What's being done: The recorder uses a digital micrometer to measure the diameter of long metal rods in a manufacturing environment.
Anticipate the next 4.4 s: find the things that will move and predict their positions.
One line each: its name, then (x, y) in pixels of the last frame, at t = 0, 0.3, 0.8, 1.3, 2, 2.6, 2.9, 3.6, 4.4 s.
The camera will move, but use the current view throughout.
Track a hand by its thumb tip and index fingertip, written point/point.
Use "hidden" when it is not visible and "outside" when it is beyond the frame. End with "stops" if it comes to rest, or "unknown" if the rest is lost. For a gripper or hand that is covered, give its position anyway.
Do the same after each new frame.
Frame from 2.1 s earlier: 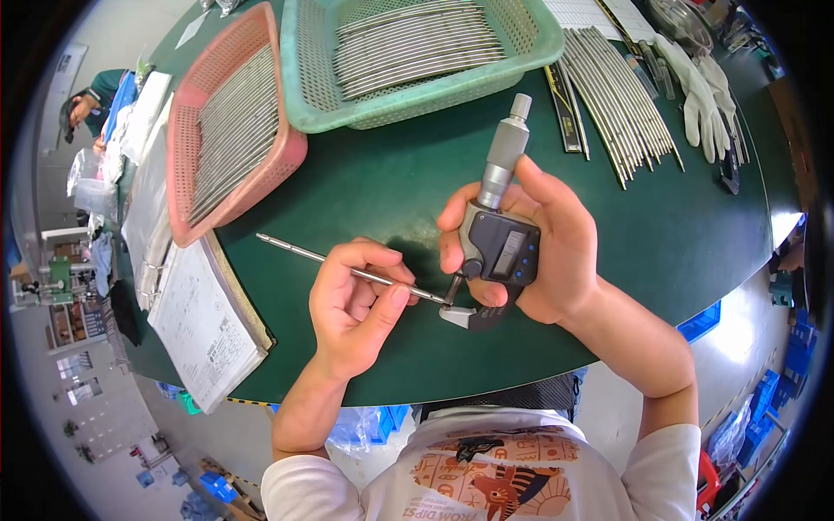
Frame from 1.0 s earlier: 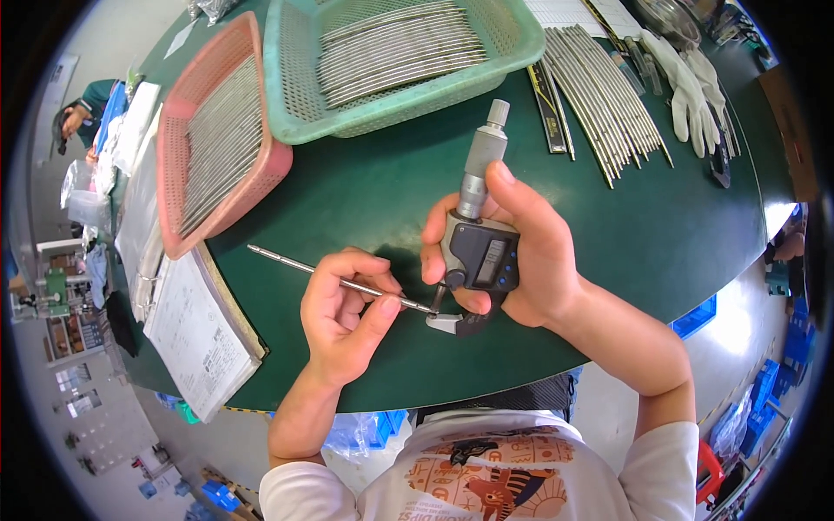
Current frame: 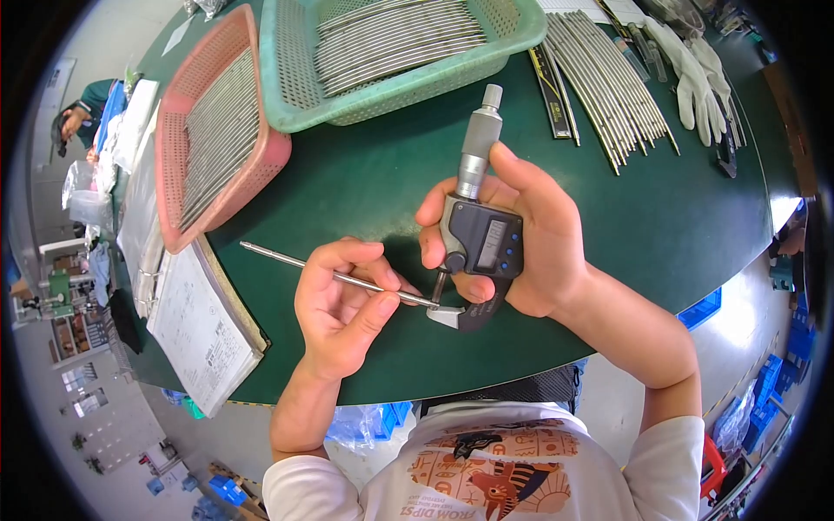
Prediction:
digital micrometer: (474, 220) (476, 222) (475, 222) (491, 222) (478, 216) (477, 218) (476, 220) stops
long steel rod: (339, 276) (341, 276) (340, 276) (319, 274) (333, 275) (330, 283) (330, 285) (336, 283) (337, 294)
left hand: (397, 298)/(370, 239) (396, 299)/(379, 250) (395, 296)/(378, 252) (261, 312)/(194, 235) (390, 296)/(391, 278) (398, 299)/(392, 279) (396, 304)/(392, 281) (389, 295)/(389, 279) (394, 315)/(393, 267)
right hand: (502, 141)/(435, 221) (507, 138)/(433, 220) (508, 136)/(429, 220) (529, 140)/(444, 228) (509, 131)/(430, 210) (506, 138)/(431, 221) (504, 136)/(428, 221) (499, 134)/(427, 230) (496, 131)/(429, 231)

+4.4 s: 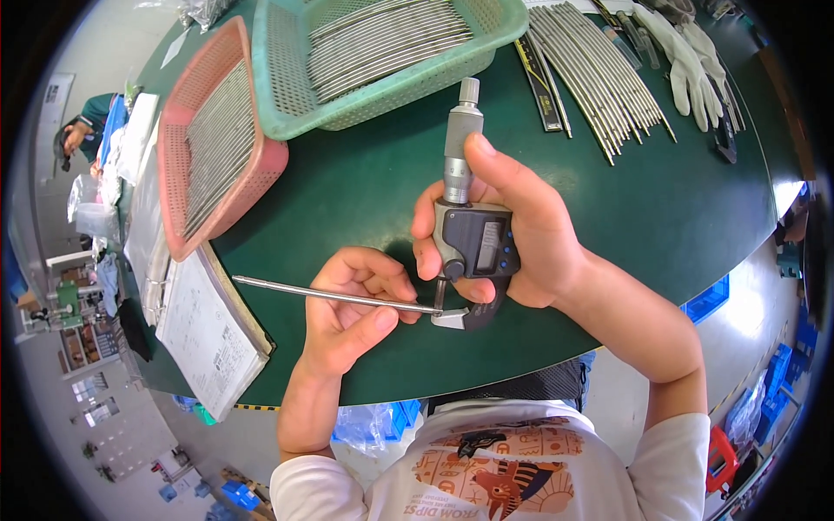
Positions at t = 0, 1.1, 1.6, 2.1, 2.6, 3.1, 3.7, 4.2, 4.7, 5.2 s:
long steel rod: (336, 296) (337, 273) (338, 272) (340, 271) (338, 273) (340, 272) (340, 275) (338, 279) (338, 281) (342, 272)
left hand: (392, 315)/(390, 268) (389, 282)/(374, 270) (392, 283)/(378, 273) (389, 286)/(379, 267) (388, 289)/(382, 276) (389, 288)/(385, 272) (386, 285)/(381, 270) (389, 294)/(381, 268) (391, 295)/(383, 269) (387, 285)/(379, 271)
right hand: (483, 128)/(422, 231) (499, 121)/(420, 212) (500, 125)/(423, 218) (492, 128)/(424, 221) (492, 134)/(424, 214) (493, 126)/(424, 215) (490, 132)/(416, 209) (484, 144)/(419, 214) (482, 131)/(430, 219) (496, 124)/(423, 219)

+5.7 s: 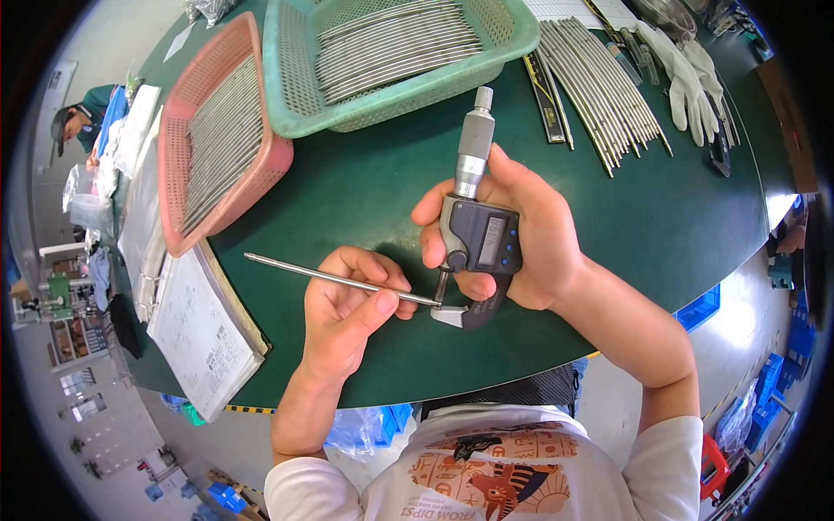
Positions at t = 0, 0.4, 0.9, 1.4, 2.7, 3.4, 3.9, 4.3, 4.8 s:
digital micrometer: (473, 219) (474, 220) (474, 224) (472, 223) (467, 225) (448, 219) (460, 216) (465, 212) (462, 222)
left hand: (392, 295)/(379, 275) (396, 298)/(382, 276) (396, 293)/(385, 277) (397, 293)/(382, 276) (380, 296)/(383, 277) (331, 60)/(342, 54) (211, 138)/(213, 130) (228, 154)/(229, 146) (229, 163)/(227, 152)
right hand: (495, 146)/(427, 220) (495, 140)/(432, 223) (496, 135)/(430, 226) (504, 137)/(429, 226) (491, 139)/(423, 229) (460, 152)/(403, 219) (471, 153)/(417, 215) (481, 152)/(428, 209) (476, 159)/(422, 217)

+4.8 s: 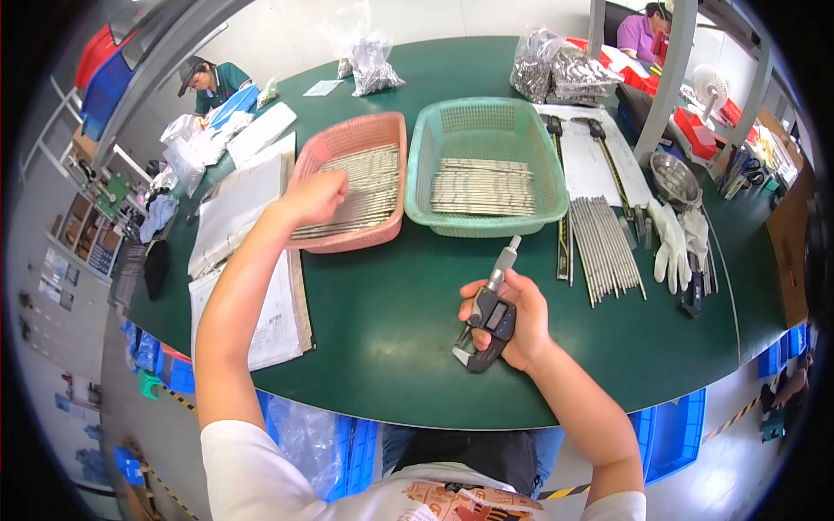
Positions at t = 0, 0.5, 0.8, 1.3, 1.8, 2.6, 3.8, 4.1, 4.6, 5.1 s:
digital micrometer: (491, 303) (515, 291) (515, 298) (511, 306) (512, 306) (508, 304) stops
long steel rod: hidden (381, 266) (397, 293) (407, 303) (411, 303) (408, 305) (411, 310) stops
left hand: (337, 205)/(339, 196) (377, 262)/(387, 262) (394, 286)/(404, 292) (415, 304)/(422, 303) (420, 306)/(427, 306) (424, 318)/(421, 303) (428, 326)/(428, 307) (431, 324)/(429, 308) (431, 329)/(428, 306) (430, 335)/(432, 308)
right hand: (512, 268)/(468, 294) (553, 252)/(494, 279) (551, 256)/(495, 287) (541, 266)/(492, 294) (542, 267)/(491, 296) (539, 263)/(484, 297) (533, 265)/(482, 298) (526, 263)/(484, 299) stops

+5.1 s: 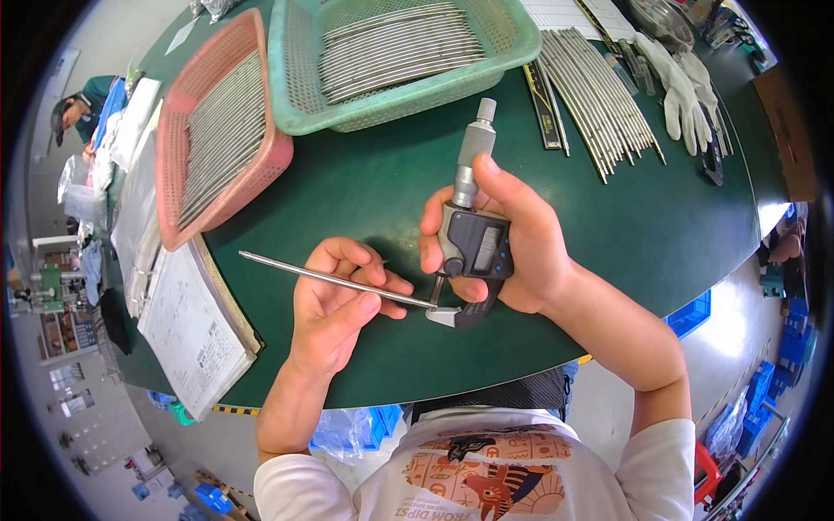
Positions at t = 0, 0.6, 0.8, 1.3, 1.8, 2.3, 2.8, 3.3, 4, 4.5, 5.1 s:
digital micrometer: (468, 227) (470, 218) (481, 198) (476, 225) (476, 227) stops
long steel rod: (336, 280) (324, 285) (297, 305) (334, 269) (334, 270) (336, 270) (340, 271) (336, 271) (326, 273) (329, 277) (323, 280)
left hand: (376, 298)/(366, 254) (302, 272)/(351, 283) (319, 359)/(325, 263) (370, 289)/(335, 241) (375, 291)/(338, 247) (379, 293)/(344, 248) (385, 287)/(360, 249) (385, 287)/(359, 246) (296, 284)/(215, 222) (395, 306)/(380, 279) (397, 307)/(381, 280)
right hand: (485, 149)/(434, 227) (499, 142)/(430, 214) (514, 130)/(438, 190) (506, 151)/(433, 219) unknown

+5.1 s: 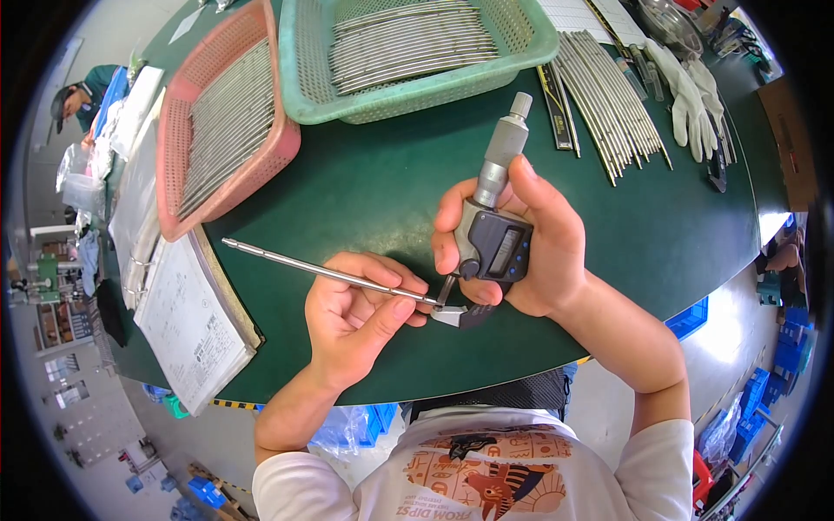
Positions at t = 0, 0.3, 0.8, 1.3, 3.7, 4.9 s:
left hand: (407, 303)/(391, 274) (396, 293)/(387, 265) (390, 288)/(387, 264) (393, 294)/(390, 268) unknown
right hand: (527, 149)/(447, 225) (523, 149)/(447, 225) (510, 150)/(442, 216) (511, 148)/(444, 218) (507, 155)/(441, 222) (518, 143)/(443, 212)

